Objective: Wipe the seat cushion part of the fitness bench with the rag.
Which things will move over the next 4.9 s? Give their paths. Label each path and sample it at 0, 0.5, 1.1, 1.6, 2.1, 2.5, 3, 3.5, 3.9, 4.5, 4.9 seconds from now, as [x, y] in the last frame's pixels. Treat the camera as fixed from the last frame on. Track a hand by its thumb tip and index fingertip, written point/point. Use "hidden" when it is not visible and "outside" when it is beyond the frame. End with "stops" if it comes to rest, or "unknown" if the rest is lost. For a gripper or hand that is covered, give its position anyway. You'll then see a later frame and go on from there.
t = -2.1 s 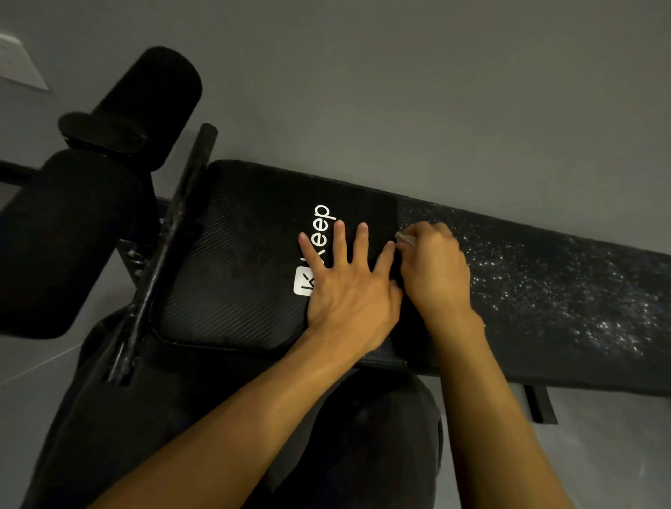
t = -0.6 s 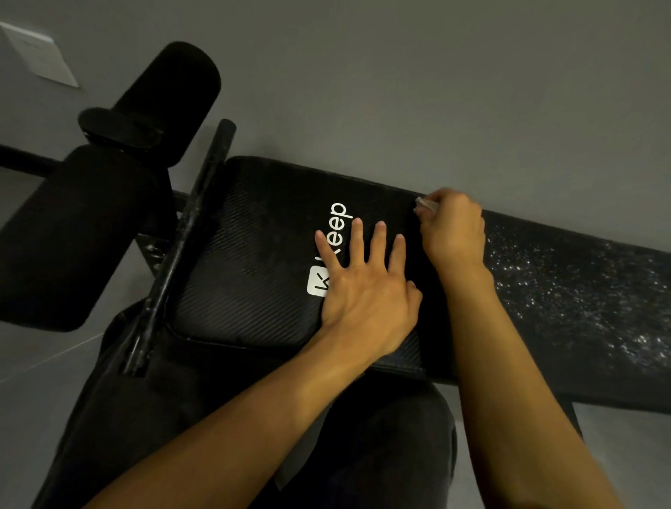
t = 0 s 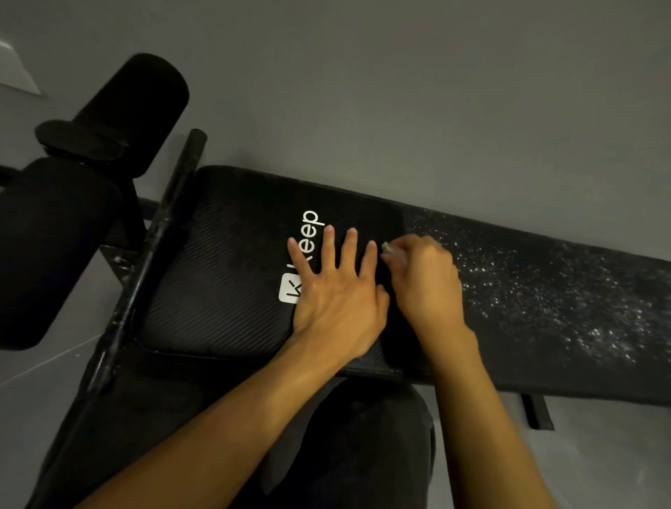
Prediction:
small crumpled white rag: [393, 252] [406, 301] [419, 328] [431, 326] [444, 326] [449, 311] [434, 313] [436, 293] [428, 275] [427, 282] [427, 270]
left hand: [383, 285]/[369, 239] [380, 285]/[385, 252] [375, 283]/[388, 254] [394, 302]/[400, 276] [399, 300]/[406, 273] [410, 291]/[409, 253] [408, 277]/[406, 244] [405, 276]/[404, 246] [404, 276]/[403, 246] [403, 278]/[397, 246] [401, 279]/[391, 245]
right hand: [387, 249]/[391, 243] [396, 297]/[398, 291] [408, 322]/[407, 317] [423, 324]/[421, 317] [433, 327]/[431, 318] [440, 310]/[440, 301] [427, 315]/[421, 306] [429, 294]/[424, 285] [420, 274]/[419, 266] [416, 284]/[413, 275] [417, 270]/[415, 261]

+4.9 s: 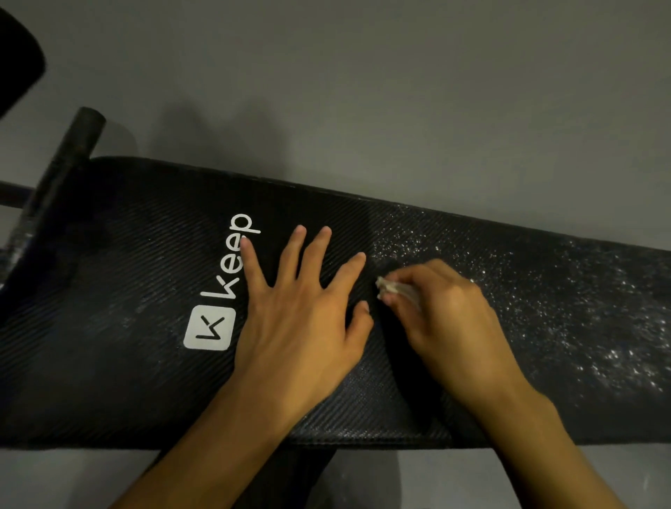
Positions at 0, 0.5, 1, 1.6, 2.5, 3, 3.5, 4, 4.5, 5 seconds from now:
small crumpled white rag: [397, 290] [388, 245] [383, 260] [370, 213] [383, 241] [376, 308] [425, 395] [447, 381] [455, 416] [455, 355]
left hand: [361, 304]/[353, 255] [361, 304]/[345, 253] [359, 306]/[342, 256] [360, 305]/[338, 255] [360, 307]/[328, 253] [342, 301]/[340, 260] [356, 310]/[364, 284] [393, 315]/[394, 275] stops
right hand: [383, 291]/[383, 277] [377, 244]/[378, 233] [366, 259]/[369, 247] [359, 214]/[363, 206] [369, 240]/[375, 232] [367, 312]/[366, 302] [420, 403]/[406, 385] [436, 392]/[424, 372] [441, 424]/[437, 406] [440, 364]/[437, 345]

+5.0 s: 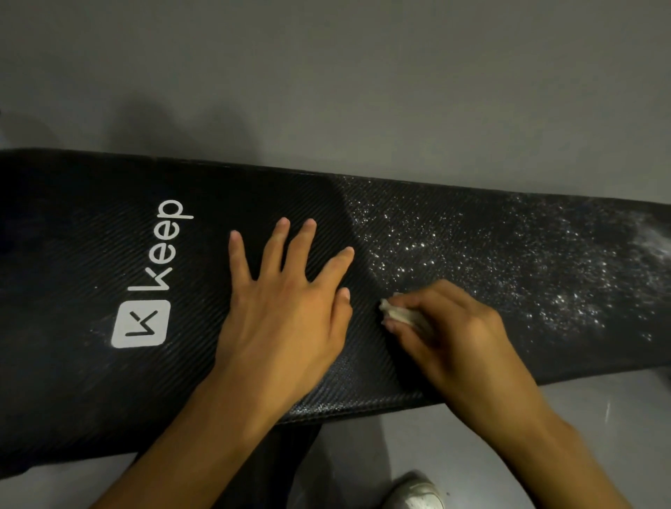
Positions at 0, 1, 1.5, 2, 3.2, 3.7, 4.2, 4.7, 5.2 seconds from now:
small crumpled white rag: [405, 317] [387, 265] [379, 284] [379, 249] [351, 222] [362, 202] [341, 173] [335, 180] [354, 202]
left hand: [341, 289]/[341, 249] [340, 291]/[340, 251] [340, 291]/[338, 251] [339, 292]/[324, 249] [337, 292]/[314, 246] stops
right hand: [390, 328]/[388, 310] [372, 270]/[375, 256] [362, 290]/[360, 274] [366, 247]/[368, 239] [339, 224]/[342, 214] [348, 199]/[353, 192] [330, 173]/[338, 168] [321, 180]/[330, 178] [344, 203]/[346, 200]

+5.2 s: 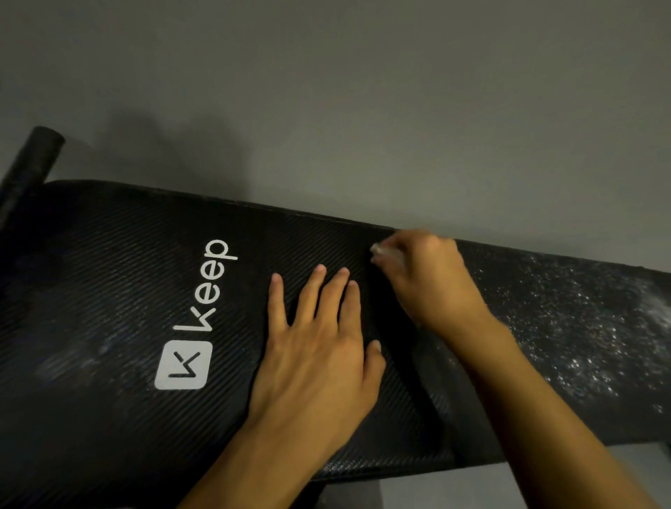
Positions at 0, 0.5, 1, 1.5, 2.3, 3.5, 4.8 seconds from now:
small crumpled white rag: [386, 254] [408, 374] [447, 418] [495, 435] [461, 362] [466, 344] [424, 313]
left hand: [369, 346]/[342, 293] [366, 344]/[364, 303] [360, 356]/[382, 327] [423, 366]/[420, 327] [413, 365]/[401, 322] [412, 372]/[393, 318] [412, 376]/[381, 310]
right hand: [378, 254]/[377, 250] [402, 378]/[395, 368] [443, 428]/[433, 408] [481, 436]/[480, 423] [447, 365]/[445, 349] [451, 340]/[450, 330] [414, 314]/[412, 301]

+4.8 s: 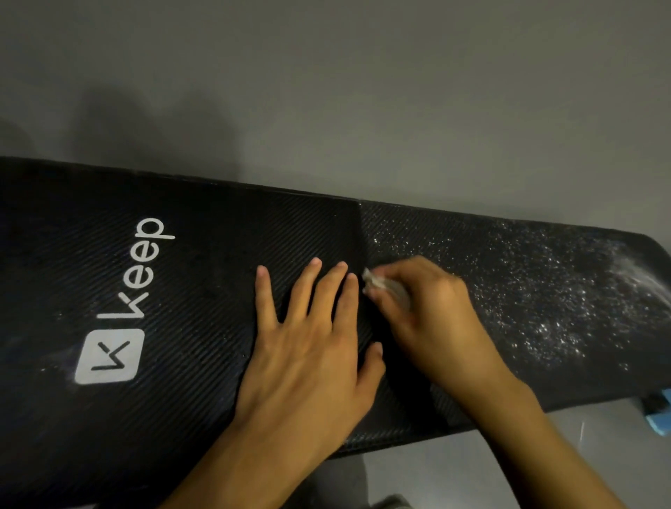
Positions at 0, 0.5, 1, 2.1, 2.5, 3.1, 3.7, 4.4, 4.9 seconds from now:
small crumpled white rag: [385, 285] [407, 264] [386, 234] [364, 227] [399, 323] [453, 356] [467, 386] [466, 368] [464, 404]
left hand: [372, 352]/[341, 286] [373, 347]/[347, 290] [372, 346]/[346, 289] [368, 345]/[345, 291] [367, 346]/[353, 300] [382, 359]/[391, 318] [412, 362]/[423, 322] [410, 361]/[421, 323] [417, 359]/[421, 325]
right hand: [373, 288]/[372, 274] [396, 261]/[397, 254] [378, 234]/[380, 228] [354, 226]/[356, 220] [392, 328]/[385, 315] [446, 357]/[436, 344] [457, 386]/[454, 375] [458, 372]/[454, 357] [456, 405]/[450, 393]

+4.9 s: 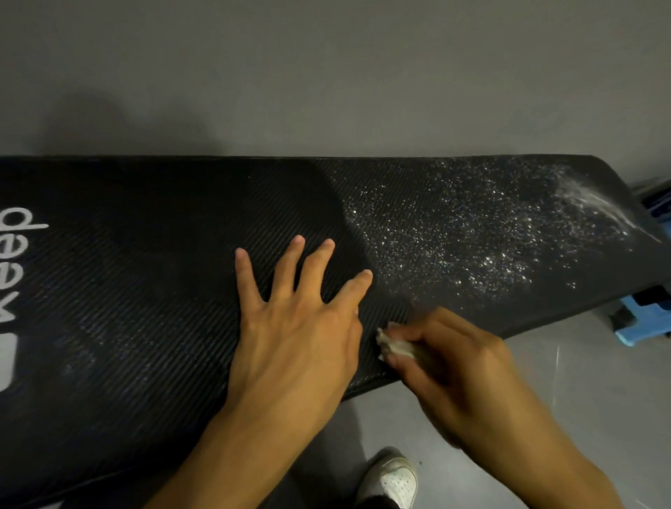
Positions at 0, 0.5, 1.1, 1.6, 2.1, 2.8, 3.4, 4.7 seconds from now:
small crumpled white rag: [399, 347] [409, 294] [410, 304] [397, 271] [409, 275] [392, 242] [384, 234] [346, 186]
left hand: [350, 312]/[358, 277] [349, 312]/[356, 278] [349, 310]/[351, 275] [348, 309]/[343, 269] [357, 312]/[340, 268] [379, 285]/[344, 218] [377, 283]/[328, 217] [368, 286]/[313, 232]
right hand: [391, 350]/[385, 339] [398, 297]/[395, 285] [397, 307]/[390, 296] [386, 278]/[383, 262] [392, 276]/[389, 263] [384, 241]/[383, 231] [369, 234]/[367, 222] [331, 183]/[332, 176]

